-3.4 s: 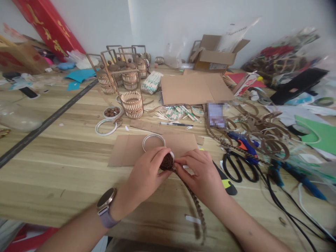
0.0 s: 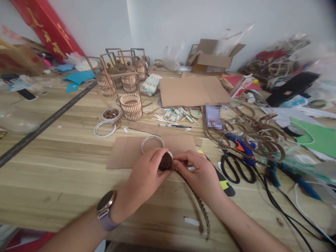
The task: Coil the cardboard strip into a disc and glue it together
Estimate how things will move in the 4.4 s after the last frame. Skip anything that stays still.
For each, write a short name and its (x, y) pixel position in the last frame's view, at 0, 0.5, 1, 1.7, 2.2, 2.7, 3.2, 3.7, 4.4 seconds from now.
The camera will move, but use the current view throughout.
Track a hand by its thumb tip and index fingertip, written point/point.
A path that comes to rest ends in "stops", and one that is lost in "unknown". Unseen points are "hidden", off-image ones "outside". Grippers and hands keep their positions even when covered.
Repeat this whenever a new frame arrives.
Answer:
right hand: (175, 160)/(173, 164) (174, 161)/(172, 164) (176, 160)/(173, 163) (174, 161)/(172, 164) (176, 159)/(173, 162) (177, 161)/(175, 166) (183, 161)/(182, 166) (211, 140)/(210, 142) (217, 136)/(211, 134)

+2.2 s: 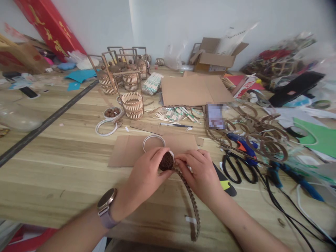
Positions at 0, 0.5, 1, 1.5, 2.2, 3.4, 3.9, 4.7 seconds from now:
coiled woven cardboard disc: (167, 161) (167, 162) (169, 165) (170, 166) (169, 164) (163, 156) (173, 168) (177, 170)
left hand: (167, 167)/(171, 151) (166, 166)/(170, 151) (166, 170)/(173, 154) (166, 171)/(174, 154) (166, 170)/(172, 153) (164, 164)/(167, 147) (169, 172)/(179, 157) (170, 170)/(187, 153)
right hand: (178, 159)/(175, 161) (178, 160)/(177, 166) (185, 160)/(184, 165) (213, 140)/(212, 142) (219, 136)/(213, 134) (186, 167)/(187, 166) (185, 159)/(185, 162) (179, 166)/(182, 162)

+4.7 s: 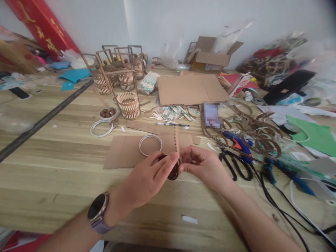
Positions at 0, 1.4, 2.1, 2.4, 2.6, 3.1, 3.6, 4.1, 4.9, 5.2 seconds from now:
coiled woven cardboard disc: (173, 169) (148, 144) (155, 152) (163, 160) (164, 161) (162, 161) (160, 156) (165, 158) (148, 148) (156, 165)
left hand: (166, 169)/(182, 152) (154, 151)/(151, 132) (161, 161)/(161, 141) (158, 166)/(170, 149) (159, 166)/(173, 152) (170, 170)/(172, 155) (158, 161)/(169, 150) (156, 159)/(173, 148) (153, 153)/(156, 141) (158, 177)/(163, 156)
right hand: (175, 165)/(178, 161) (170, 154)/(164, 152) (171, 156)/(171, 146) (172, 154)/(171, 156) (172, 154)/(170, 156) (172, 157)/(170, 158) (166, 159)/(170, 159) (167, 159)/(168, 167) (164, 150)/(159, 152) (161, 149)/(158, 148)

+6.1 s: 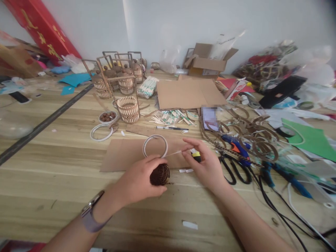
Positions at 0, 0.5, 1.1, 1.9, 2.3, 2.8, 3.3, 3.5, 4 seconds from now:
coiled woven cardboard disc: (160, 174) (163, 179) (160, 164) (163, 168) (164, 169) (163, 168) (165, 171) (165, 171) (166, 168)
white double-sided tape piece: (175, 153) (183, 147) (194, 140) (173, 166) (173, 166) (171, 164) (173, 167) stops
left hand: (161, 188)/(167, 163) (164, 190)/(170, 170) (164, 177)/(163, 154) (169, 183)/(169, 155) (170, 184)/(171, 156) (170, 184)/(167, 153) (174, 189)/(170, 157) (175, 190)/(170, 156) (174, 185)/(169, 152)
right hand: (185, 151)/(183, 140) (178, 156)/(171, 157) (198, 140)/(199, 141) (172, 167)/(174, 166) (171, 169)/(173, 166) (168, 170)/(171, 164) (170, 173)/(171, 148) (170, 173)/(172, 169) (174, 173)/(172, 161)

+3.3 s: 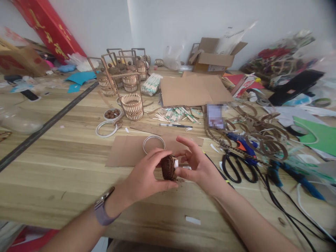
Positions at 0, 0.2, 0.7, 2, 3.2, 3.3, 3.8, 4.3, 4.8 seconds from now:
coiled woven cardboard disc: (169, 168) (169, 167) (169, 165) (165, 161) (166, 163) stops
white double-sided tape piece: (176, 164) (176, 165) (175, 163) (171, 156) (171, 158) (171, 158) (172, 157) (175, 163) (211, 143)
left hand: (177, 186)/(174, 154) (178, 186)/(174, 153) (178, 182)/(173, 149) (168, 167)/(169, 148) (168, 168)/(169, 149) (168, 169)/(170, 149) (170, 168)/(169, 148) (169, 168)/(170, 150) (168, 172)/(171, 152)
right hand: (173, 170)/(175, 145) (174, 170)/(176, 166) (177, 169)/(176, 158) (176, 162)/(171, 166) (176, 162)/(173, 166) (176, 161)/(173, 167) (177, 161)/(175, 163) (180, 163)/(179, 169) (216, 143)/(216, 143)

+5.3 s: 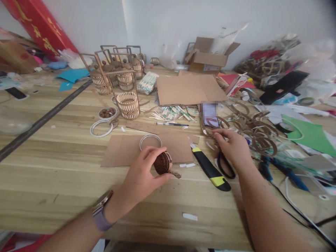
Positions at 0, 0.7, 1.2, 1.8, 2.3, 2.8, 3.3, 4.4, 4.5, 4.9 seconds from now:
coiled woven cardboard disc: (163, 162) (162, 159) (167, 164) (167, 167) (148, 143) (163, 174) (159, 162) (154, 156) (152, 155) (161, 180)
thin white tape roll: (151, 143) (151, 143) (151, 143) (151, 143) (154, 137) (162, 145) (156, 143) stops
long woven cardboard strip: hidden hidden hidden hidden hidden hidden hidden (180, 152) (180, 158) (206, 148)
left hand: (166, 171)/(166, 150) (166, 167)/(164, 146) (166, 169)/(172, 150) (175, 175)/(172, 151) (156, 151)/(145, 127) (166, 190)/(172, 163) (163, 172)/(163, 151) (155, 165)/(159, 142) (151, 160)/(159, 141) (151, 205)/(172, 166)
right hand: (216, 134)/(211, 135) (177, 172)/(178, 168) (178, 163)/(177, 167) (178, 159)/(187, 162) (154, 156)/(151, 151) (173, 152)/(168, 153) (203, 135)/(202, 135) (197, 156)/(195, 161) (195, 158)/(193, 163) (177, 180)/(166, 157)

